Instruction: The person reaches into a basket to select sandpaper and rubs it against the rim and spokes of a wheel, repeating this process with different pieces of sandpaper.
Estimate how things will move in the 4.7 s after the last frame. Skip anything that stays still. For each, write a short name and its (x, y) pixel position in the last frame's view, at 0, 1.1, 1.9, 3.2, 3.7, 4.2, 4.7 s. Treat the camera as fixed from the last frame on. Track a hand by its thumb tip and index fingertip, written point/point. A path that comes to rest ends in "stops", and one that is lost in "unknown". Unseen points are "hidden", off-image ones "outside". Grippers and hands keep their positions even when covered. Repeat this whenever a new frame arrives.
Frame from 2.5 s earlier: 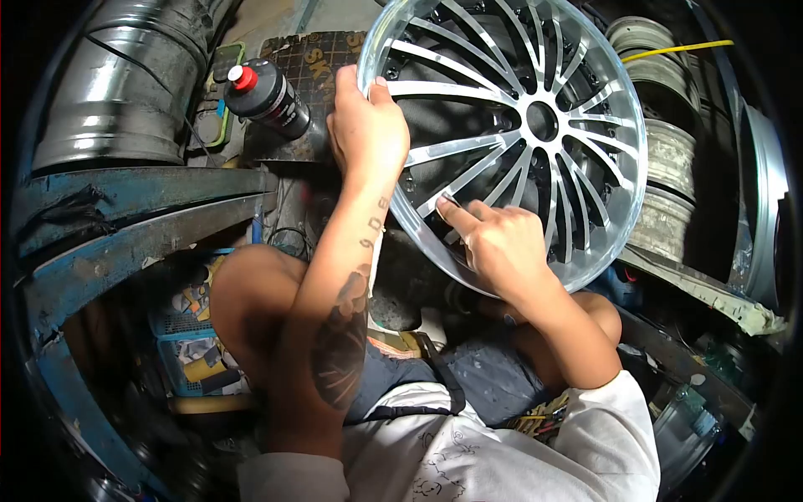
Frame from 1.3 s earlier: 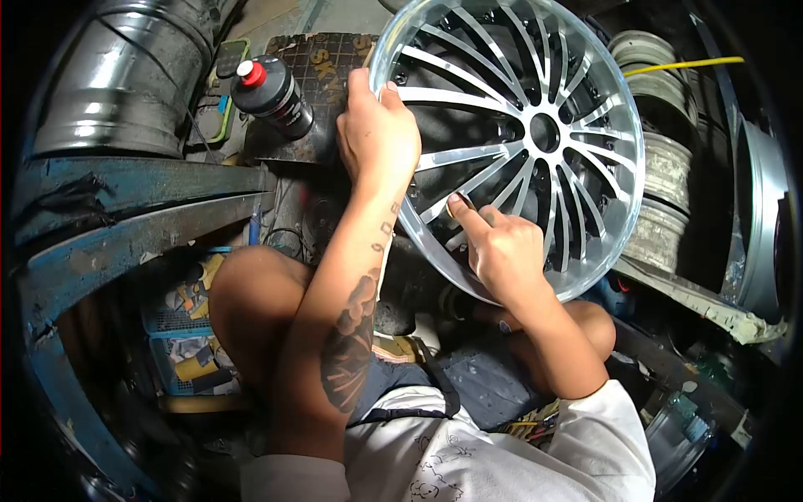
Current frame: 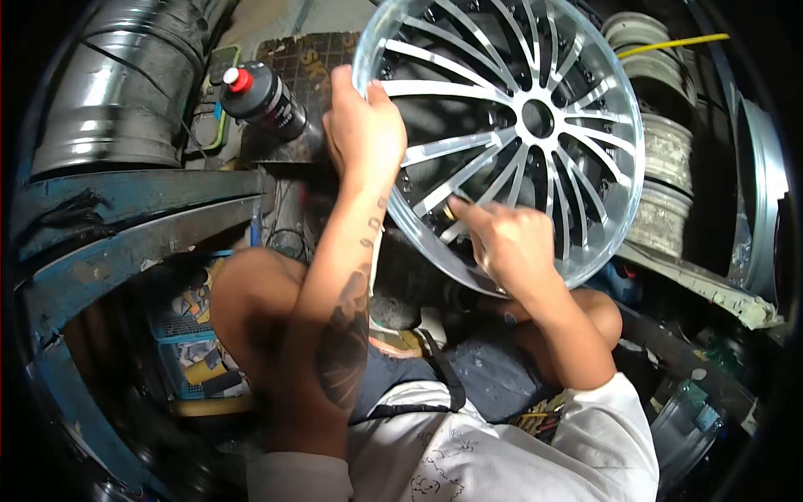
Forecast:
folded yellow and gray sandpaper: (455, 205) (443, 210) (438, 199) (465, 204) (507, 190) (517, 198) (479, 200)
right hand: (475, 224)/(457, 202) (465, 233)/(440, 208) (456, 233)/(429, 210) (475, 219)/(457, 199) (485, 215)/(485, 168) (516, 198)/(509, 199) (468, 207)/(472, 186)

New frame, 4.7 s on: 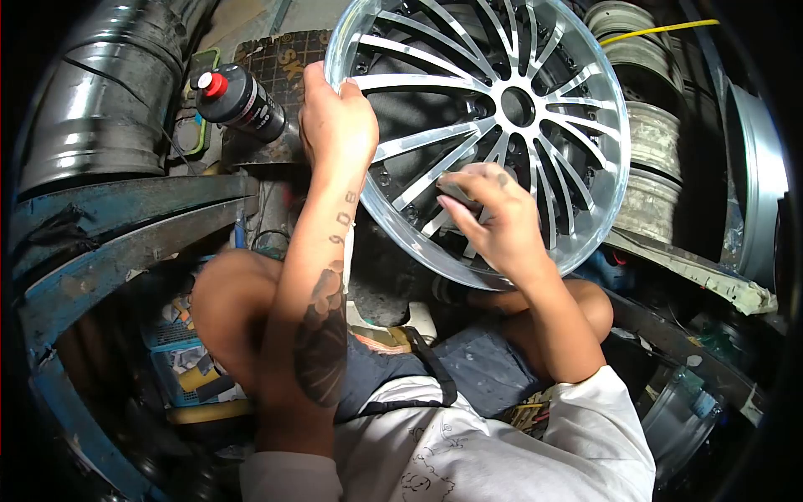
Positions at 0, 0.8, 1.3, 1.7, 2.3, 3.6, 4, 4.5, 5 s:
folded yellow and gray sandpaper: (457, 192) (432, 192) (434, 190) (434, 172) (435, 185) (416, 193) (415, 193) (415, 198) (429, 198)
right hand: (446, 200)/(449, 178) (443, 204)/(433, 190) (447, 210)/(438, 195) (444, 204)/(431, 186) (445, 193)/(435, 177) (446, 224)/(411, 198) (450, 227)/(418, 205) (446, 228)/(413, 208) (458, 223)/(422, 202)

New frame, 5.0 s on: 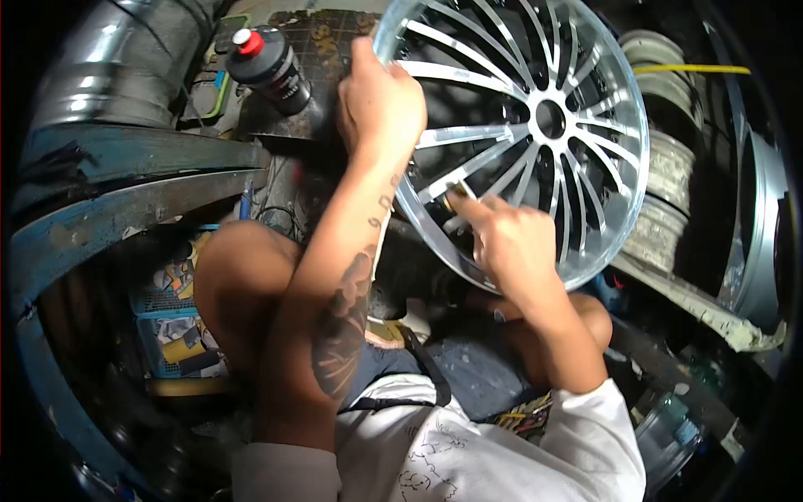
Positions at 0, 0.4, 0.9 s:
folded yellow and gray sandpaper: (458, 195) (468, 173) (470, 172)
right hand: (483, 223)/(451, 197) (484, 212)/(459, 187) (486, 211)/(463, 178)

